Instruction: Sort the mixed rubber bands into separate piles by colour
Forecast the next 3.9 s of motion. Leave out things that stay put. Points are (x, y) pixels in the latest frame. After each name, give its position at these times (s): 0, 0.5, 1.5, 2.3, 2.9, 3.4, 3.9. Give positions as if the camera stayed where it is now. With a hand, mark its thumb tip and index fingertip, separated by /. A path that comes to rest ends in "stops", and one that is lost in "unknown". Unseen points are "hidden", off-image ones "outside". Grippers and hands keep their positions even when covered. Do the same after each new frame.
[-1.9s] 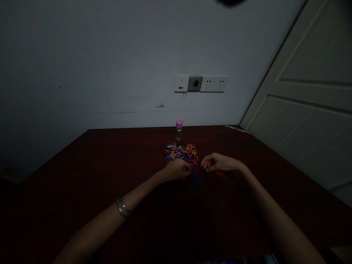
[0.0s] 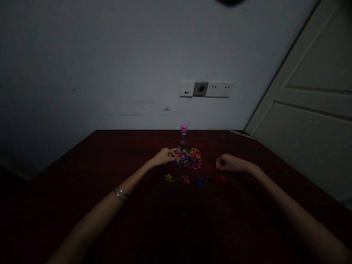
yellow rubber band: hidden hidden hidden (186, 163) (185, 167) (177, 175) hidden
left hand: (175, 159)/(176, 160) (175, 165)/(178, 165) (177, 161)/(177, 162) (185, 162)/(182, 165) (181, 159)/(179, 161) (183, 159)/(183, 161) (200, 171)/(200, 172)
right hand: (222, 169)/(219, 171) (224, 175)/(220, 175) (217, 172)/(213, 174) (188, 165)/(188, 166) (188, 168)/(188, 169) (181, 176)/(180, 174) (206, 154)/(207, 161)

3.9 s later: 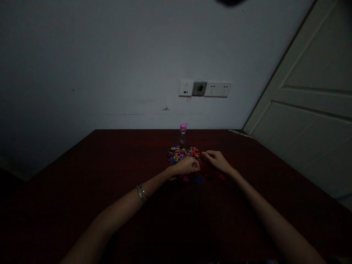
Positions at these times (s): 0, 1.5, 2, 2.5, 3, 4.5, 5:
red rubber band: hidden hidden (199, 161) (203, 159) (215, 166) hidden hidden
left hand: (199, 170)/(198, 171) (165, 146)/(167, 147) (164, 147)/(166, 148) (164, 147)/(166, 147) (164, 147)/(166, 147) (174, 166)/(174, 164) (172, 164)/(174, 163)
right hand: (204, 153)/(205, 160) (204, 163)/(200, 163) (201, 162)/(199, 163) (205, 157)/(203, 159) (216, 164)/(215, 166) (207, 161)/(203, 160) (208, 161)/(203, 160)

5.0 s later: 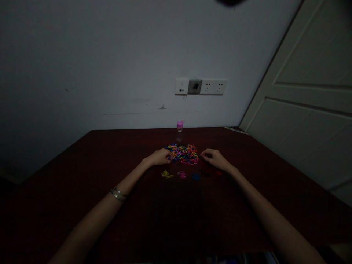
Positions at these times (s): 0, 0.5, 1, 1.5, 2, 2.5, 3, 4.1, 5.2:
blue rubber band: (171, 161) (174, 160) (194, 174) hidden hidden hidden hidden hidden hidden
red rubber band: hidden hidden hidden hidden (198, 159) (212, 164) (212, 164) hidden hidden
left hand: (169, 162)/(172, 161) (170, 161)/(172, 163) (191, 174)/(193, 174) (176, 152)/(176, 155) (170, 145)/(171, 152) (174, 151)/(173, 155) (179, 162)/(179, 161) (203, 160)/(205, 161) (164, 143)/(165, 143)
right hand: (205, 157)/(200, 157) (204, 158)/(200, 157) (203, 159)/(199, 158) (199, 160)/(198, 160) (201, 158)/(200, 159) (215, 162)/(213, 164) (203, 150)/(202, 152) (204, 148)/(201, 149) (202, 154)/(197, 155)

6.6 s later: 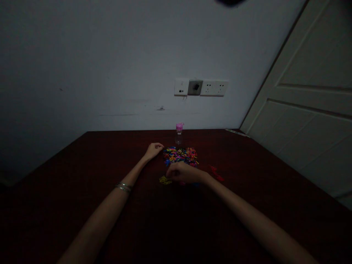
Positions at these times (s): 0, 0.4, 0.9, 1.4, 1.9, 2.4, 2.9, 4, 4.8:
left hand: (163, 148)/(164, 148) (164, 150)/(165, 151) (162, 158)/(164, 157) (158, 155)/(161, 156) (188, 162)/(189, 163) (202, 172)/(200, 171) (166, 143)/(166, 146) (169, 152)/(171, 152) (179, 168)/(181, 170)
right hand: (173, 179)/(168, 179) (183, 160)/(179, 160) (192, 156)/(189, 156) (195, 152)/(193, 153) (199, 151)/(197, 151) (202, 153)/(198, 153) (202, 161)/(198, 160) (209, 175)/(204, 177) (208, 159)/(205, 159)

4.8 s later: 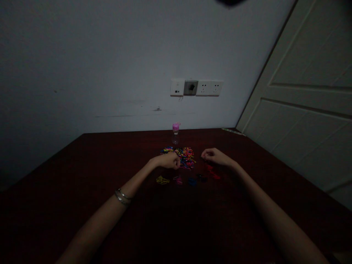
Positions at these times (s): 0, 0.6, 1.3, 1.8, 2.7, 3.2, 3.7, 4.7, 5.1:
left hand: (175, 168)/(178, 170) (197, 174)/(201, 176) (163, 145)/(165, 146) (163, 146)/(164, 148) (164, 157)/(165, 158) stops
right hand: (204, 158)/(202, 158) (204, 160)/(202, 160) (198, 163)/(192, 159) (197, 159)/(192, 156) (180, 170)/(174, 166) (190, 158)/(187, 156) (191, 159)/(187, 157) stops

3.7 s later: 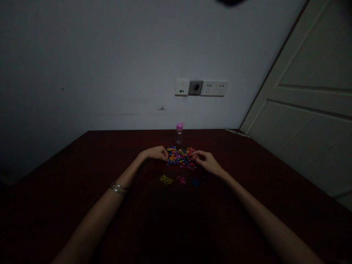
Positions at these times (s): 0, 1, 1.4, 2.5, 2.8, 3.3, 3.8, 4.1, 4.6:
left hand: (166, 161)/(167, 161) (166, 159)/(168, 159) (167, 159)/(168, 160) (189, 161)/(189, 163) (183, 154)/(182, 155) (177, 151)/(177, 153) (168, 147)/(168, 149) stops
right hand: (195, 159)/(191, 157) (196, 160)/(191, 158) (196, 160)/(191, 159) (202, 168)/(198, 168) (204, 179)/(199, 174) (207, 180)/(204, 179) (200, 168)/(196, 165) (200, 166)/(196, 166) (202, 162)/(197, 159)

